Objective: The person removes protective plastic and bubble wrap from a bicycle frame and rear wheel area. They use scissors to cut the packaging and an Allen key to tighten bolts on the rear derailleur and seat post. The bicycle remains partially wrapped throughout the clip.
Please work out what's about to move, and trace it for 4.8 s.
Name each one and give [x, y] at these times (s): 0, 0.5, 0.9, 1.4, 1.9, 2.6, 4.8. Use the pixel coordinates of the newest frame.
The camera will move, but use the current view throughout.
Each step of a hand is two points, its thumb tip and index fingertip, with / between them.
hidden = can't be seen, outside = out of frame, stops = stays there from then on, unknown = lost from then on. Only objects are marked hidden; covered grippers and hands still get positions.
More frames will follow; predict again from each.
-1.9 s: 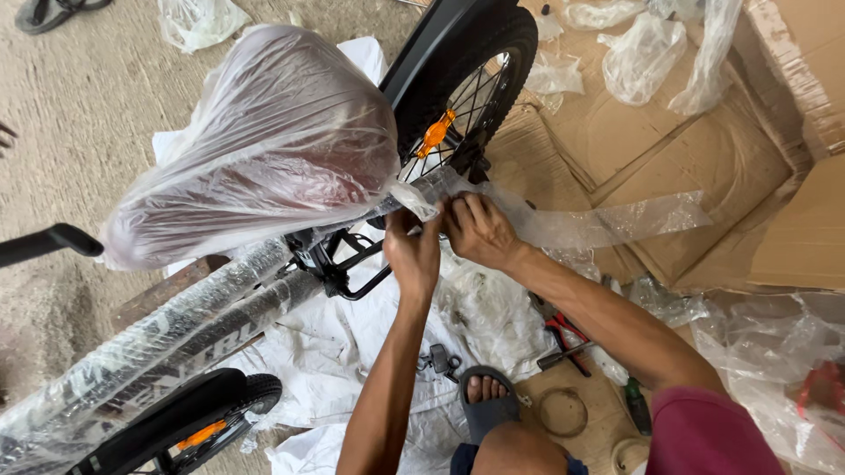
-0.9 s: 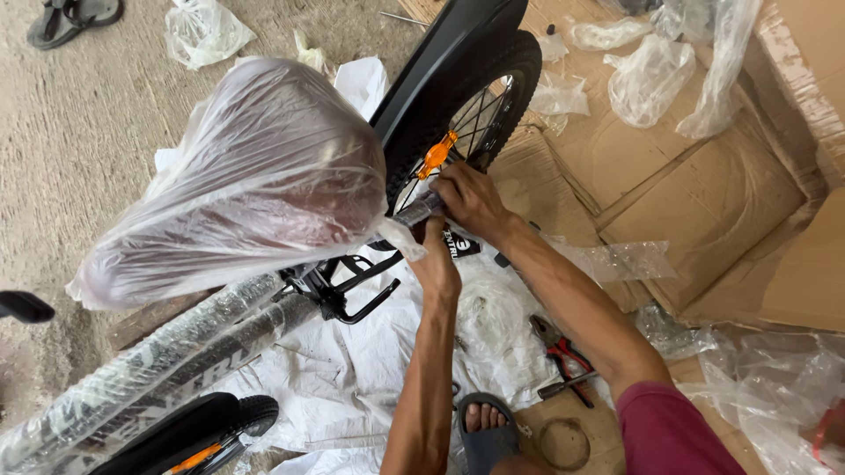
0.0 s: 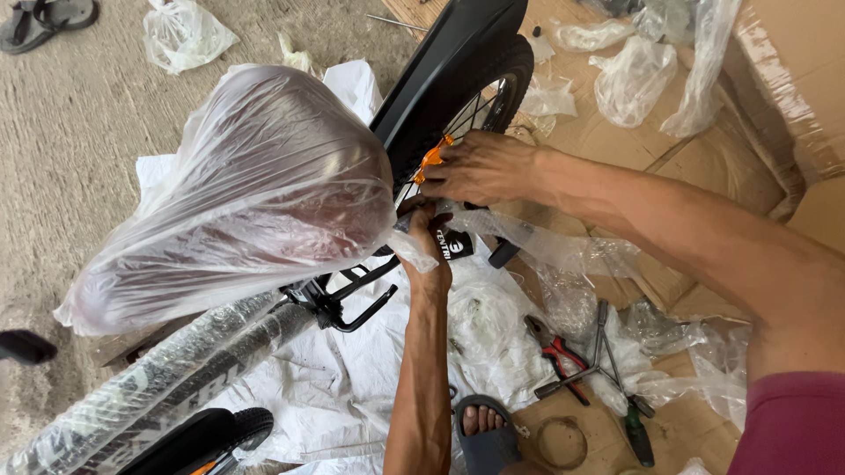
clear bubble wrap strip: [535, 243] [473, 315] [449, 298] [409, 228] [397, 223] [514, 218] [542, 286]
left hand: [426, 220]/[427, 208] [404, 238]/[408, 224] [403, 239]/[408, 229] [398, 233]/[404, 225] [402, 231]/[406, 224] [410, 237]/[411, 231] [422, 211]/[421, 208]
right hand: [461, 199]/[415, 194] [426, 218]/[435, 203] [436, 193]/[442, 191] [441, 196]/[436, 174] [446, 196]/[438, 178] [530, 116]/[547, 66] outside

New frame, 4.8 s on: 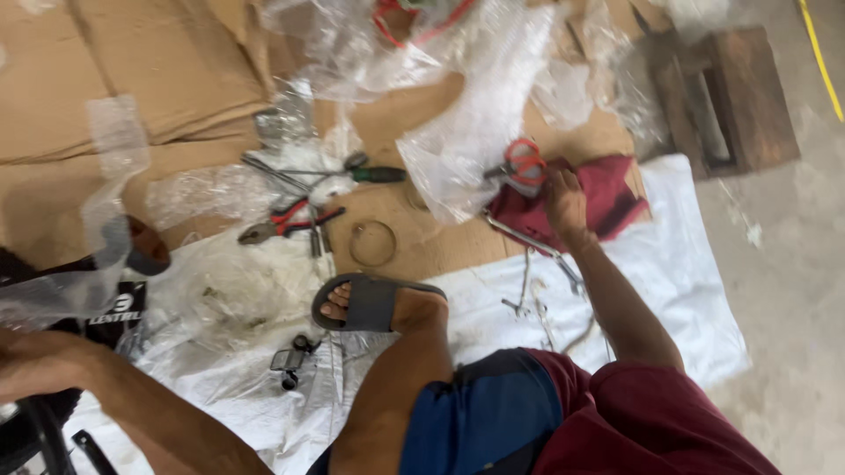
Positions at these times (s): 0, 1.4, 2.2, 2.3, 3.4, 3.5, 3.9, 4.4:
clear bubble wrap strip: [103, 218] [74, 225] [84, 232] [76, 233] [45, 173] stops
red-handled scissors: [518, 166] hidden [59, 207] [60, 210] [91, 93] [63, 60] [85, 64] [85, 64]
left hand: outside outside/[11, 304] [58, 279]/[50, 312] [55, 282]/[34, 316] [49, 286]/outside [38, 295]/outside outside outside
right hand: [547, 186]/[539, 171] [290, 111]/[262, 65] outside outside [10, 131]/outside outside outside outside

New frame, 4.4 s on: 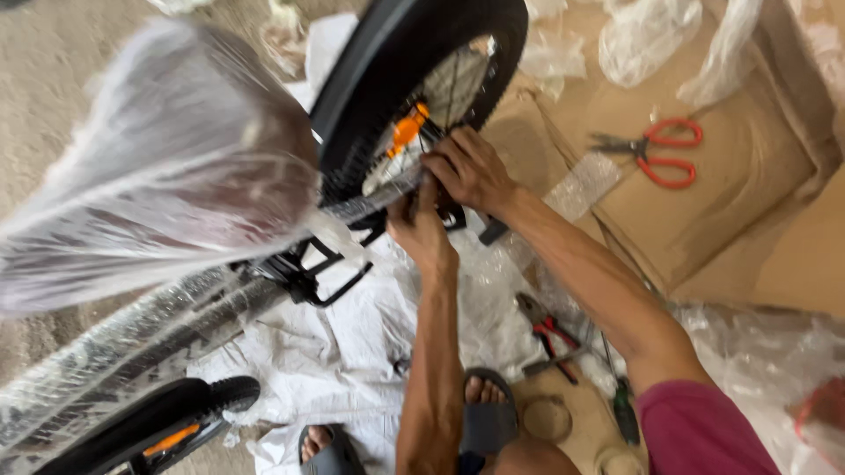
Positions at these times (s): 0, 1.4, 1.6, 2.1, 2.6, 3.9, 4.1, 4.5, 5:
thin roll of clear tape: [545, 420] [496, 277] [468, 223] [436, 193] [447, 195] [447, 162] [430, 134] [436, 129] [452, 99]
left hand: [426, 180]/[425, 177] [415, 172]/[413, 165] [412, 180]/[415, 174] [411, 193]/[407, 158] [412, 179]/[420, 164] [412, 184]/[406, 178] [414, 183]/[402, 176] [415, 180]/[402, 177] [415, 176]/[400, 171]
right hand: [430, 166]/[428, 157] [507, 301]/[508, 279] [475, 230]/[472, 205] [449, 188]/[429, 166] [456, 168]/[434, 175] [438, 156]/[444, 136] [413, 150]/[420, 110] [421, 158]/[424, 107] [433, 125]/[451, 72]

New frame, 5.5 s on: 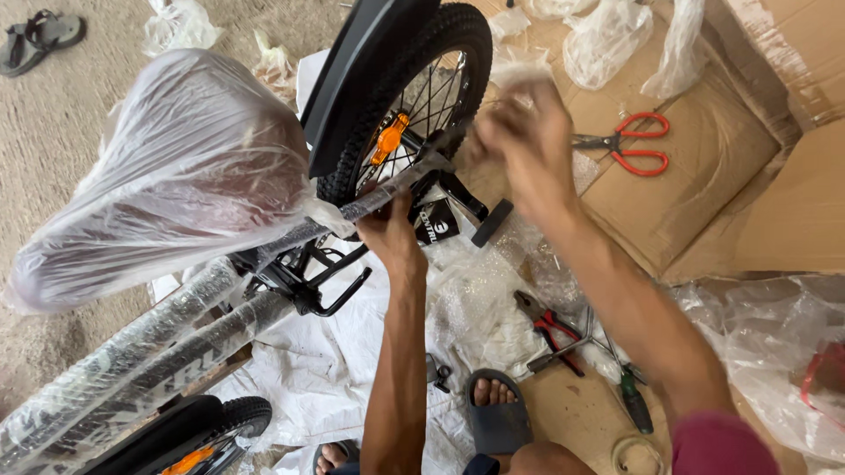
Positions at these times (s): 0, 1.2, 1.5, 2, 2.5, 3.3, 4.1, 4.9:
thin roll of clear tape: [512, 99] [432, 224] [414, 223] [432, 211] [442, 145] [409, 134] [323, 248] [319, 231]
left hand: [405, 190]/[387, 186] [456, 255]/[448, 259] [437, 248]/[435, 241] [402, 183]/[400, 172] [395, 208]/[399, 198] [382, 167]/[389, 154] [318, 254]/[314, 237] [319, 220]/[313, 210]
right hand: [483, 122]/[500, 99] [433, 192]/[428, 191] [415, 188]/[414, 185] [417, 233]/[407, 233] [427, 147]/[445, 129] [389, 143]/[405, 114] [343, 233]/[347, 218] [300, 232]/[293, 203]

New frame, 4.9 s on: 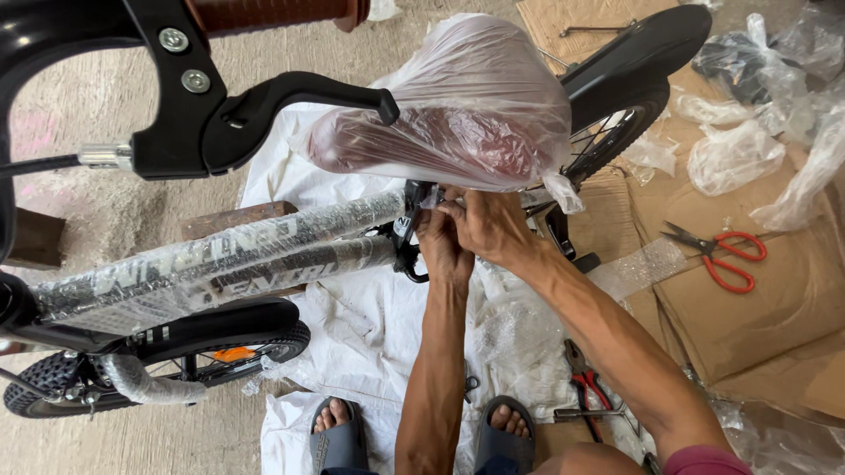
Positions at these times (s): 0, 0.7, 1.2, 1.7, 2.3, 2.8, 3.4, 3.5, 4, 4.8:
thin roll of clear tape: [446, 211] [467, 222] [455, 227] [479, 205] [470, 186] [460, 198] [455, 200] [455, 201] [456, 202] [432, 246]
left hand: [440, 202]/[440, 191] [441, 198]/[450, 196] [448, 226]/[450, 214] [456, 214]/[457, 213] [455, 206]/[449, 218] [449, 189]/[455, 178] [448, 192]/[453, 178] [448, 193]/[453, 178] [449, 198]/[456, 178] [417, 248]/[425, 229]
right hand: [441, 204]/[453, 178] [472, 219]/[471, 204] [488, 221]/[434, 205] [503, 222]/[484, 191] [485, 192]/[461, 165] [473, 199]/[465, 179] [470, 199]/[458, 173] [472, 200]/[461, 173] [471, 198]/[461, 174] [441, 252]/[427, 238]

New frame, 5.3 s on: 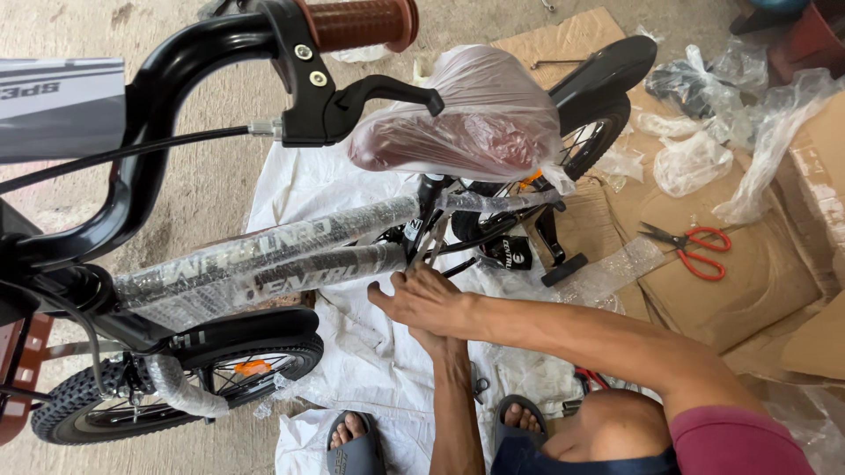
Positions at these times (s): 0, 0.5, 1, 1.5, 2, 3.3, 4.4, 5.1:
thin roll of clear tape: [412, 284] [474, 259] [489, 201] [487, 192] [466, 197] [461, 206] [431, 279] [473, 213]
left hand: [401, 301]/[398, 279] [467, 254]/[478, 234] [507, 185]/[501, 172] [544, 159]/[529, 147] [447, 216]/[452, 202] [452, 212]/[448, 199] [403, 284]/[426, 273] [542, 236]/[559, 221]
right hand: [408, 302]/[377, 289] [479, 288]/[468, 270] [483, 211]/[475, 184] [479, 210]/[478, 193] [476, 205]/[465, 187] [477, 214]/[465, 195] [429, 296]/[404, 278] [484, 232]/[470, 201]

